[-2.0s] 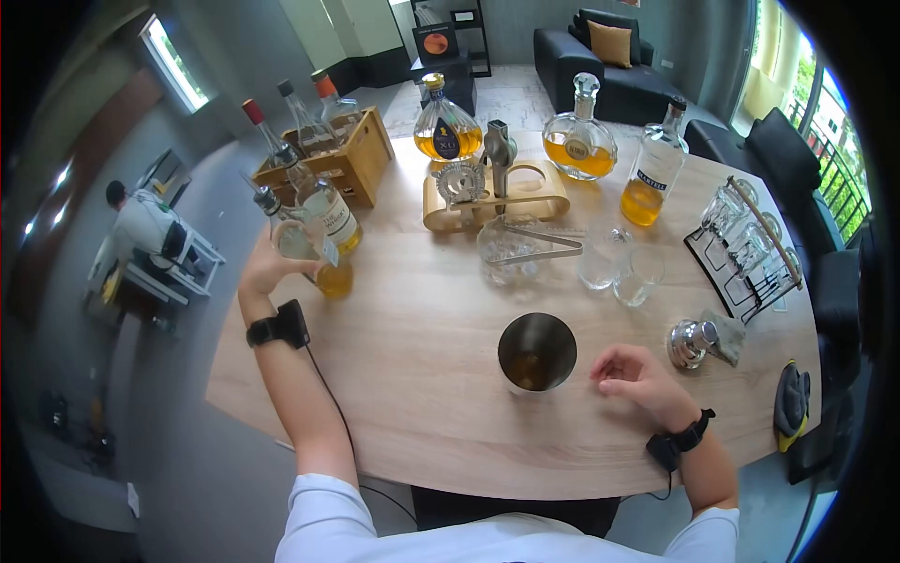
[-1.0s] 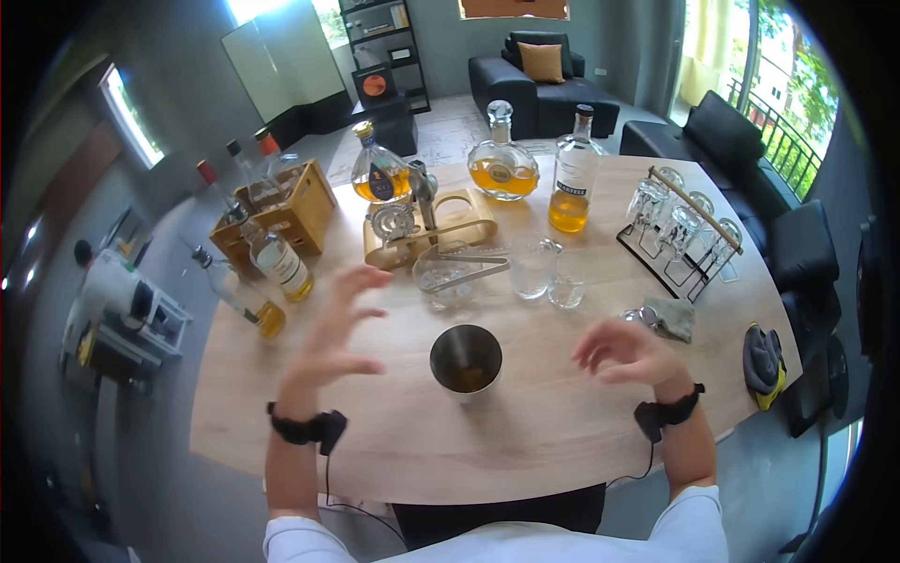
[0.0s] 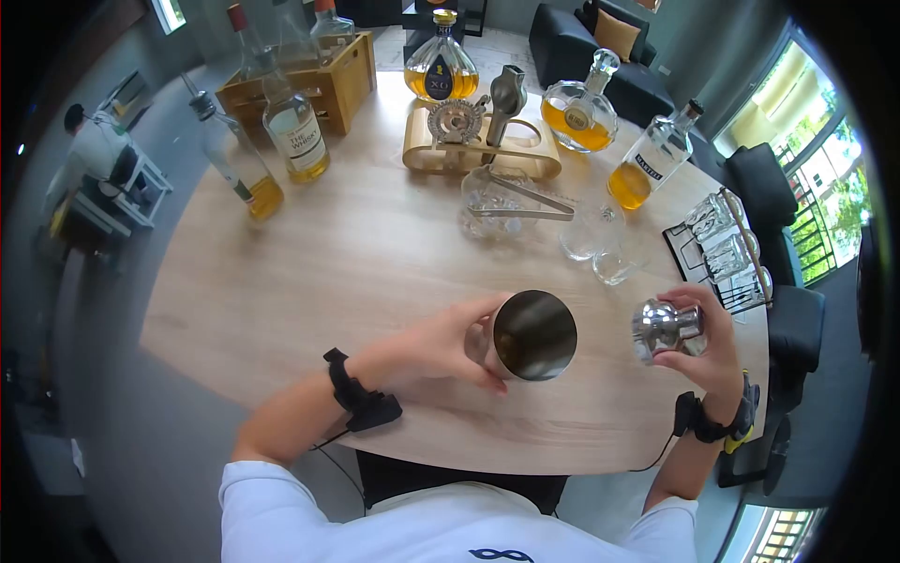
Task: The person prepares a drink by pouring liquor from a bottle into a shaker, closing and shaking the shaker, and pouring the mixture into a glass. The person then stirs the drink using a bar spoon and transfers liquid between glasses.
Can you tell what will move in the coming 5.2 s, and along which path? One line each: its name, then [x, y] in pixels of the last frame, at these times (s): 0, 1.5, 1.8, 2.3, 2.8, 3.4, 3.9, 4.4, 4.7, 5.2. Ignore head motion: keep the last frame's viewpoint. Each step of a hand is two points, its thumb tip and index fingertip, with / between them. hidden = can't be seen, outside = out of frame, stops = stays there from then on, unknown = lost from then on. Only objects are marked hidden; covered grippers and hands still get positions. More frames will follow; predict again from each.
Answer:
steel cocktail shaker cup: [523, 338] [583, 344] [575, 347] [653, 357] [631, 397] [611, 435] [671, 355] [590, 427] [599, 380] [556, 332]
domed steel shaker lid: [667, 329] [627, 328] [628, 327] [712, 342] [652, 407] [661, 459] [729, 328] [658, 436] [659, 366] [577, 308]
left hand: [503, 395]/[531, 308] [484, 360]/[505, 277] [453, 317]/[482, 269] [439, 290]/[467, 268] [444, 272]/[457, 240] [454, 287]/[453, 219] [451, 296]/[463, 253] [467, 299]/[469, 272] [483, 334]/[489, 291] [546, 374]/[561, 302]
right hand: [654, 354]/[678, 289] [594, 373]/[618, 286] [594, 372]/[623, 287] [687, 361]/[710, 305] [609, 426]/[653, 360] [620, 477]/[669, 414] [711, 342]/[735, 311] [609, 474]/[664, 397] [620, 402]/[659, 331] [544, 347]/[579, 265]

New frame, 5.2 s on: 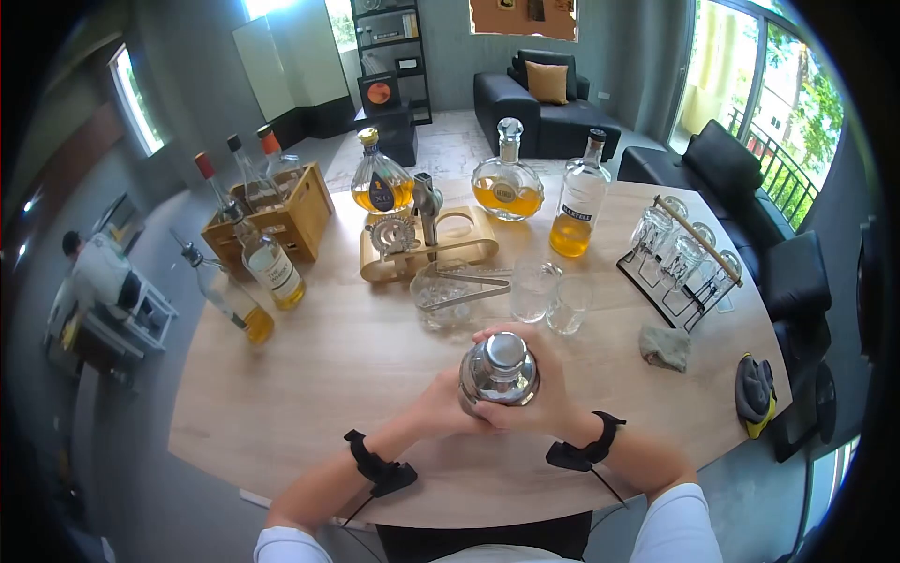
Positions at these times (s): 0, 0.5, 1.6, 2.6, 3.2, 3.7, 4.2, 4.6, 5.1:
steel cocktail shaker cup: [488, 393] [478, 391] [473, 391] [506, 413] [504, 410] [452, 393] [443, 387] [441, 389] [438, 393]
domed steel shaker lid: [501, 369] [501, 372] [497, 372] [575, 332] [638, 369] [638, 353] stops
textured clear glass tumbler: [533, 291] [533, 291] [533, 291] [533, 291] [533, 291] [533, 291] [529, 294] [519, 335] [501, 397]
left hand: [503, 430]/[506, 365] [498, 426]/[511, 371] [493, 426]/[510, 376] [483, 462]/[529, 399] [482, 458]/[527, 398] [445, 446]/[468, 382] [440, 436]/[458, 375] [438, 440]/[457, 379] [437, 444]/[454, 387]
right hand: [478, 407]/[489, 334] [484, 420]/[488, 339] [485, 421]/[484, 339] [586, 378]/[569, 295] [619, 399]/[639, 351] [622, 348]/[642, 291] [516, 302]/[527, 241] [506, 350]/[521, 288] [507, 431]/[511, 356]

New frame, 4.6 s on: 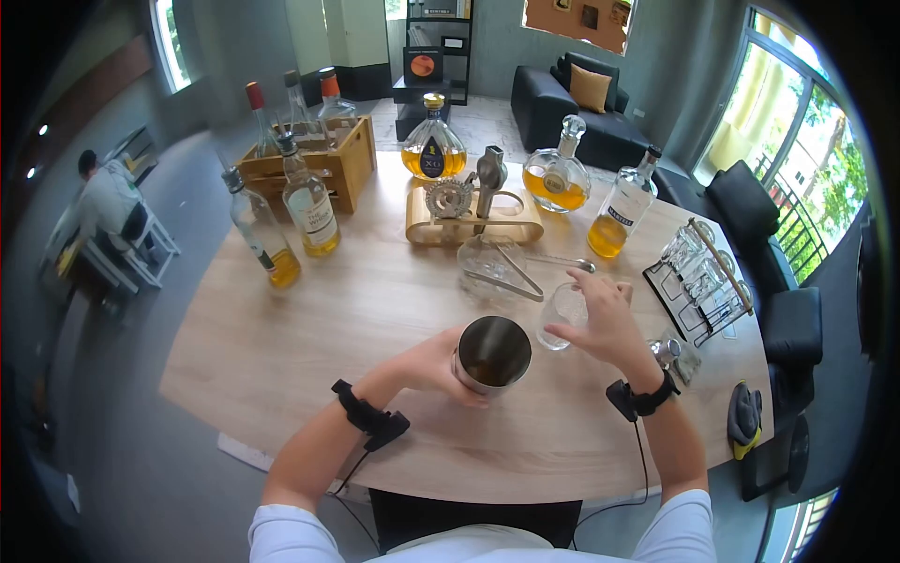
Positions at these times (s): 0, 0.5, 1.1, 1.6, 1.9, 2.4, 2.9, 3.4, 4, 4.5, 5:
steel cocktail shaker cup: [491, 358] [486, 360] [476, 348] [514, 352] [515, 358] [521, 349] [523, 341] [526, 336] [516, 330] [395, 270] [374, 267]
textured clear glass tumbler: [565, 317] [546, 374] [540, 392] stops
left hand: [482, 408]/[505, 349] [479, 412]/[500, 357] [464, 393]/[481, 326] [466, 374]/[513, 316] [468, 373]/[519, 320] [482, 351]/[529, 313] [506, 342]/[539, 321] [528, 338]/[560, 340] [486, 342]/[525, 296] [417, 305]/[399, 269] [398, 304]/[379, 283]
right hand: [550, 329]/[571, 274] [543, 407]/[558, 335] [574, 409]/[565, 363] [576, 399]/[566, 369] [574, 402]/[563, 375] [572, 402]/[562, 381] [571, 403]/[562, 384] [569, 405]/[561, 384] [570, 408]/[563, 389] [583, 360]/[576, 370] [588, 356]/[582, 363]

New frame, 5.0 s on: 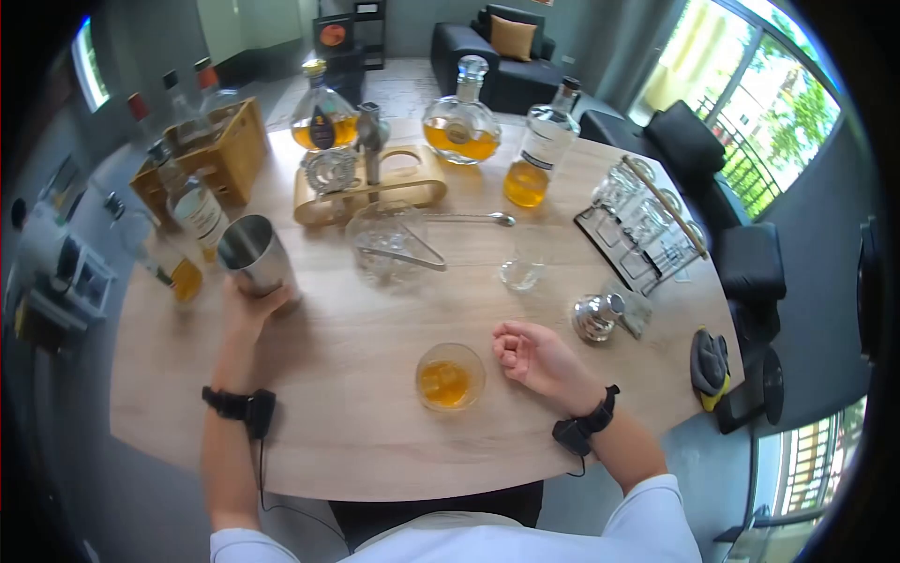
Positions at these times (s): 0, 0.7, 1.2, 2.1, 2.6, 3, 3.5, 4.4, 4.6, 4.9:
twisted metal bar spoon: [451, 217] [451, 217] [451, 217] [431, 204] [481, 186] [564, 157] [497, 294] [485, 331] [482, 324] [479, 353]
left hand: [292, 297]/[272, 278] [286, 291]/[267, 268] [290, 288]/[271, 264] [299, 294]/[273, 248] [298, 294]/[271, 248] [195, 270]/[171, 242] [390, 380]/[408, 319] [407, 405]/[411, 349] stops
right hand: [511, 325]/[504, 334] [722, 366]/[724, 365] [727, 337]/[729, 327] [458, 214]/[450, 210] [503, 187]/[502, 187] [555, 183]/[567, 187] [476, 347]/[486, 341] [470, 353]/[478, 356] [480, 330]/[481, 328] [468, 362]/[461, 364]

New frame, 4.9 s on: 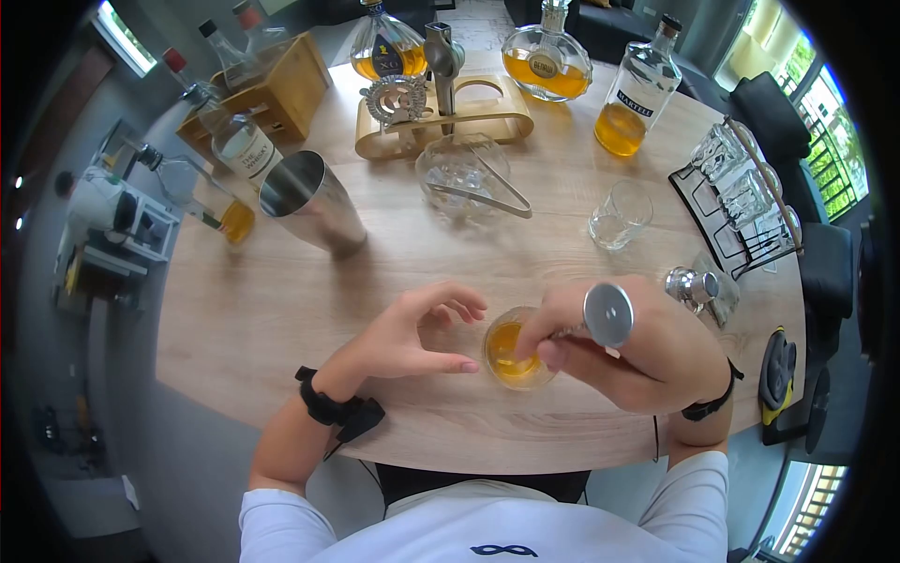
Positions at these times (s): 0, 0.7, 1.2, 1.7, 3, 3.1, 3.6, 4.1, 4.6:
twisted metal bar spoon: [565, 332] [574, 302] [574, 324] [574, 286] [588, 315] [586, 332] [571, 324] [571, 337] [579, 323]
right hand: [552, 344]/[543, 346] [578, 310]/[571, 298] [589, 339]/[574, 328] [584, 246]/[595, 235] [652, 281]/[658, 242] [652, 287]/[653, 249] [628, 298]/[630, 262] [627, 293]/[614, 279] [628, 278]/[605, 292]

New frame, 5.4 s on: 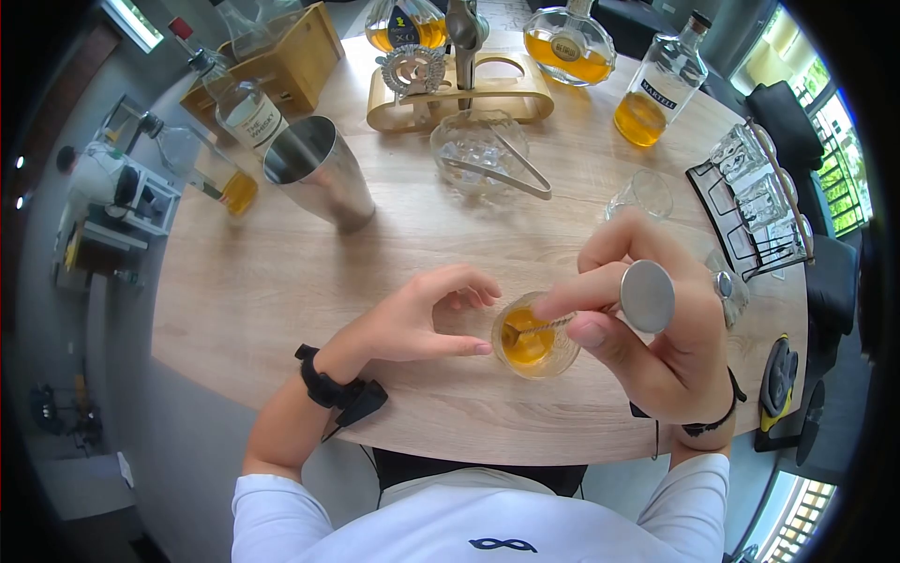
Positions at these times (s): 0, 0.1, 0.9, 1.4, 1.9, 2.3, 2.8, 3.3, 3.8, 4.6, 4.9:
twisted metal bar spoon: [571, 318] [575, 317] [604, 342] [606, 316] [573, 335] [572, 349] [593, 313] [576, 337] [611, 316] [609, 313] [604, 291]
right hand: [564, 338]/[564, 306] [564, 331]/[574, 320] [577, 371]/[575, 337] [606, 294]/[624, 310] [601, 336]/[586, 343] [571, 377]/[588, 354] [590, 309]/[606, 315] [576, 331]/[582, 334] [612, 295]/[623, 311] [618, 292]/[630, 307] [620, 274]/[625, 281]

